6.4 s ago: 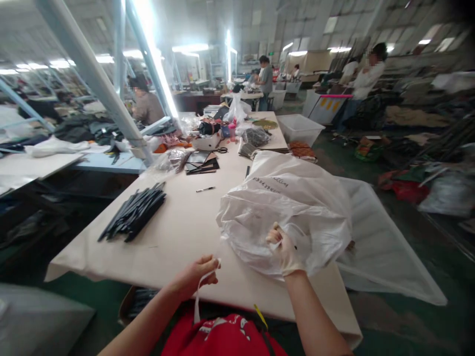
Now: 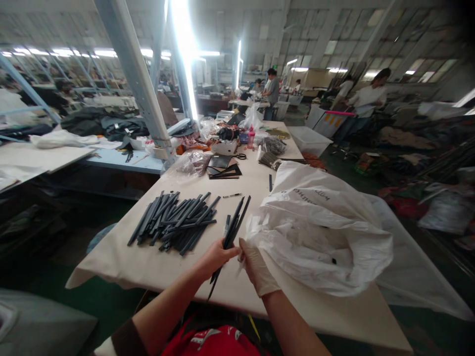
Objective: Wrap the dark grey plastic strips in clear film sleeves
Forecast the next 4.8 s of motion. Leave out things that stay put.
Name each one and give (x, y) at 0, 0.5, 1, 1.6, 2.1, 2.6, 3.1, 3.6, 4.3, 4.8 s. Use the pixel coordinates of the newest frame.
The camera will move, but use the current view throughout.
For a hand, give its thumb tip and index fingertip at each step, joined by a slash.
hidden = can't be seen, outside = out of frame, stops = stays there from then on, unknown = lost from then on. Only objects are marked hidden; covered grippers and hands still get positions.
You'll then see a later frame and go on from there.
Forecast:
dark grey plastic strip: (229, 239) (224, 240) (225, 235) (228, 225) (224, 241) (225, 252) (221, 254) (223, 235) (238, 233) (233, 229)
dark grey plastic strip: (226, 239) (221, 240) (223, 235) (225, 225) (215, 240) (216, 251) (208, 257) (207, 240) (225, 239) (227, 229)
dark grey plastic strip: (226, 240) (221, 241) (222, 236) (225, 226) (213, 240) (213, 251) (204, 257) (206, 242) (225, 240) (226, 229)
dark grey plastic strip: (226, 245) (222, 246) (223, 239) (226, 229) (213, 246) (214, 256) (205, 262) (208, 253) (223, 247) (225, 237)
bunch of clear film sleeves: (247, 247) (246, 248) (247, 240) (247, 232) (253, 228) (253, 234) (250, 230) (233, 242) (243, 242) (252, 238)
left hand: (239, 248)/(234, 249) (232, 250)/(228, 250) (238, 243)/(232, 241) (236, 226)/(230, 231) (218, 250)/(215, 258) (219, 264)/(216, 271) (211, 266)/(209, 275) (218, 247)/(214, 248) (235, 242)/(230, 247) (234, 230)/(232, 235)
right hand: (241, 238)/(241, 246) (239, 244)/(240, 250) (240, 231)/(244, 239) (241, 224)/(242, 229) (252, 212)/(250, 221) (247, 223)/(248, 224) (240, 226)/(242, 232) (221, 244)/(224, 253) (242, 227)/(241, 235) (250, 226)/(248, 226)

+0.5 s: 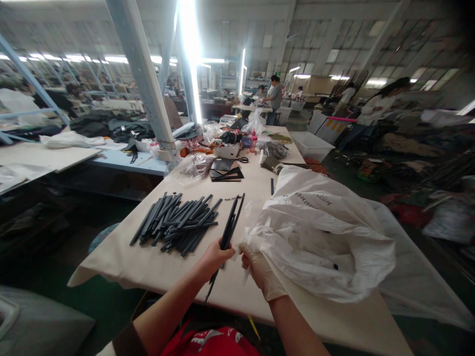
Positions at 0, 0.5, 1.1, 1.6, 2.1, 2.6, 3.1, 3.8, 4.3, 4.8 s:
dark grey plastic strip: (226, 240) (227, 236) (230, 226) (227, 240) (228, 252) (223, 254) (225, 235) (240, 235) (234, 234) (234, 234)
dark grey plastic strip: (223, 240) (225, 236) (227, 226) (218, 241) (218, 251) (210, 256) (210, 240) (227, 241) (228, 230) (235, 235)
dark grey plastic strip: (223, 241) (225, 236) (227, 227) (215, 241) (216, 251) (207, 256) (209, 242) (227, 241) (228, 231) (234, 237)
dark grey plastic strip: (224, 246) (225, 240) (228, 231) (215, 246) (216, 256) (208, 261) (211, 253) (225, 248) (226, 238) (233, 242)
bunch of clear film sleeves: (248, 249) (249, 241) (249, 233) (255, 230) (255, 235) (252, 231) (235, 243) (245, 243) (254, 240) hidden
left hand: (234, 251)/(230, 250) (240, 244)/(234, 242) (238, 228)/(232, 232) (221, 250)/(217, 258) (221, 263)/(218, 271) (214, 265)/(211, 275) (220, 247)/(216, 249) (237, 243)/(232, 248) (236, 232)/(233, 236) (244, 239)/(242, 242)
right hand: (241, 245)/(242, 251) (242, 232)/(246, 240) (243, 226)/(244, 231) (254, 214)/(252, 223) (249, 224)/(250, 226) (243, 227)/(244, 233) (224, 244)/(226, 253) (243, 228)/(242, 237) (252, 228)/(250, 228) unknown

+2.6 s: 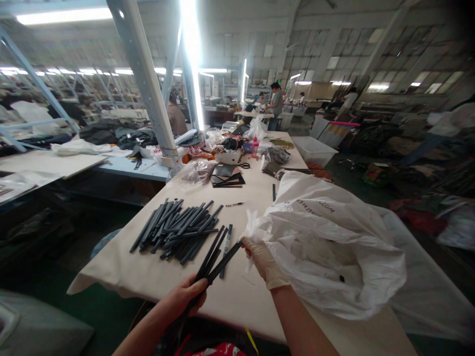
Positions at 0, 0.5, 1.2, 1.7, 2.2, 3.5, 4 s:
dark grey plastic strip: (221, 265) (224, 245) (240, 247) (234, 243) stops
dark grey plastic strip: (208, 267) (209, 251) (226, 256) (226, 247) (234, 249) (230, 260) (241, 246)
dark grey plastic strip: (204, 267) (207, 252) (226, 250) (228, 239) (233, 245) (227, 249) (229, 243)
dark grey plastic strip: (205, 272) (208, 264) (224, 257) (226, 247) (232, 251) (229, 251) (229, 248)
bunch of clear film sleeves: (251, 240) (233, 253) (245, 253) (254, 249) hidden (254, 242) (247, 256)
left hand: (211, 277)/(208, 286) (218, 258)/(214, 258) (236, 252)/(231, 257) (235, 240)/(233, 245) (243, 249)/(241, 252) (239, 255)/(234, 260) (235, 248)/(232, 250)
right hand: (241, 236)/(243, 242) (221, 254)/(224, 263) (243, 237)/(242, 246) (252, 236)/(250, 236) unknown

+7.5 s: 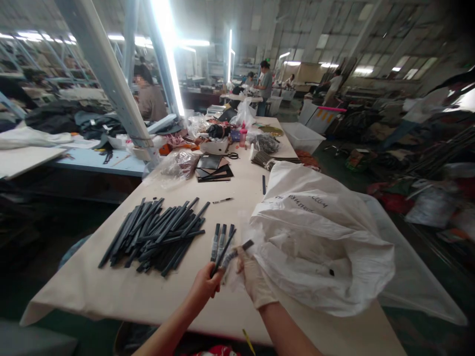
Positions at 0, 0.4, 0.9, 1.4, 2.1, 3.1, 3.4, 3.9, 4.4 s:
dark grey plastic strip: (232, 256) (236, 250) (224, 252) (224, 247) stops
dark grey plastic strip: (217, 266) (223, 256) (219, 257) (225, 258) (225, 288) (219, 287) (208, 280) (221, 268) (215, 273)
bunch of clear film sleeves: (240, 260) (235, 263) (246, 258) (242, 268) (251, 265) (246, 267) (244, 267) (238, 273) (233, 281)
left hand: (225, 269)/(221, 276) (231, 255)/(228, 263) (223, 250)/(224, 257) (234, 266)/(231, 273) (222, 305)/(226, 313) (223, 283)/(226, 305) (218, 274)/(220, 287) (228, 275)/(228, 277) (224, 281)/(223, 282)
right hand: (238, 247)/(235, 257) (233, 242)/(234, 256) (242, 242)/(237, 250) (240, 260)/(235, 265) (251, 243)/(250, 253) unknown

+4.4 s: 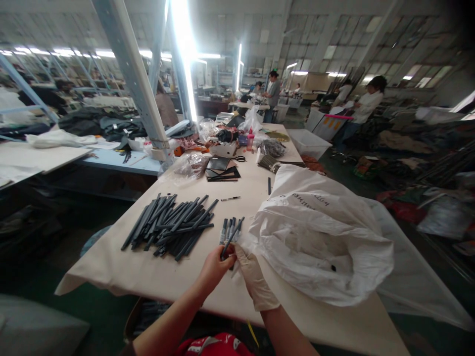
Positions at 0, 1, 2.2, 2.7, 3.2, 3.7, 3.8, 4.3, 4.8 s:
dark grey plastic strip: (227, 247) (225, 246) (237, 235) (243, 239) (235, 237) stops
dark grey plastic strip: hidden hidden hidden hidden hidden hidden (209, 208) (206, 208) (231, 211)
bunch of clear film sleeves: (243, 252) (238, 255) (245, 246) (240, 253) (254, 246) (247, 245) (245, 246) (251, 238) (251, 219)
left hand: (234, 256)/(233, 257) (226, 252)/(224, 259) (222, 250)/(223, 244) (233, 250)/(230, 261) (232, 242)/(233, 252) (241, 246)/(240, 252) (237, 246)/(237, 252) (208, 211)/(208, 211) (225, 219)/(224, 226)
right hand: (236, 244)/(229, 248) (226, 256)/(229, 265) (232, 242)/(236, 251) (240, 235)/(237, 244) (254, 233)/(248, 237) (249, 236)/(242, 238) (241, 241)/(238, 248) (249, 228)/(246, 238) (258, 205)/(258, 216)

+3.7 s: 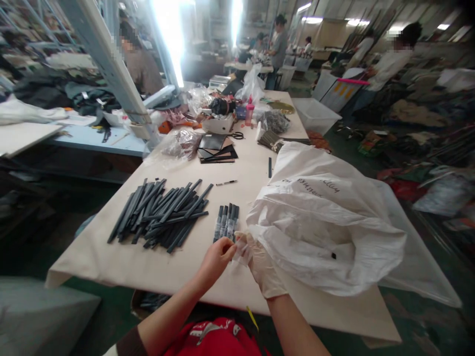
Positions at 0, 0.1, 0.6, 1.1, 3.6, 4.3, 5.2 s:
dark grey plastic strip: hidden (197, 205) (196, 199) (224, 207) (231, 230) stops
dark grey plastic strip: (183, 220) (183, 220) (183, 220) (183, 220) (205, 216) (219, 265) (206, 262)
bunch of clear film sleeves: (243, 247) (242, 249) (249, 237) (249, 215) hidden (243, 260) (230, 263)
left hand: (237, 247)/(236, 254) (232, 248)/(232, 254) (200, 201)/(200, 201) (218, 215)/(218, 221) (201, 220)/(204, 218) (233, 278)/(227, 278) (223, 266)/(218, 269)
right hand: (246, 237)/(238, 238) (236, 244)/(233, 251) (246, 226)/(243, 236) (258, 199)/(257, 211) unknown

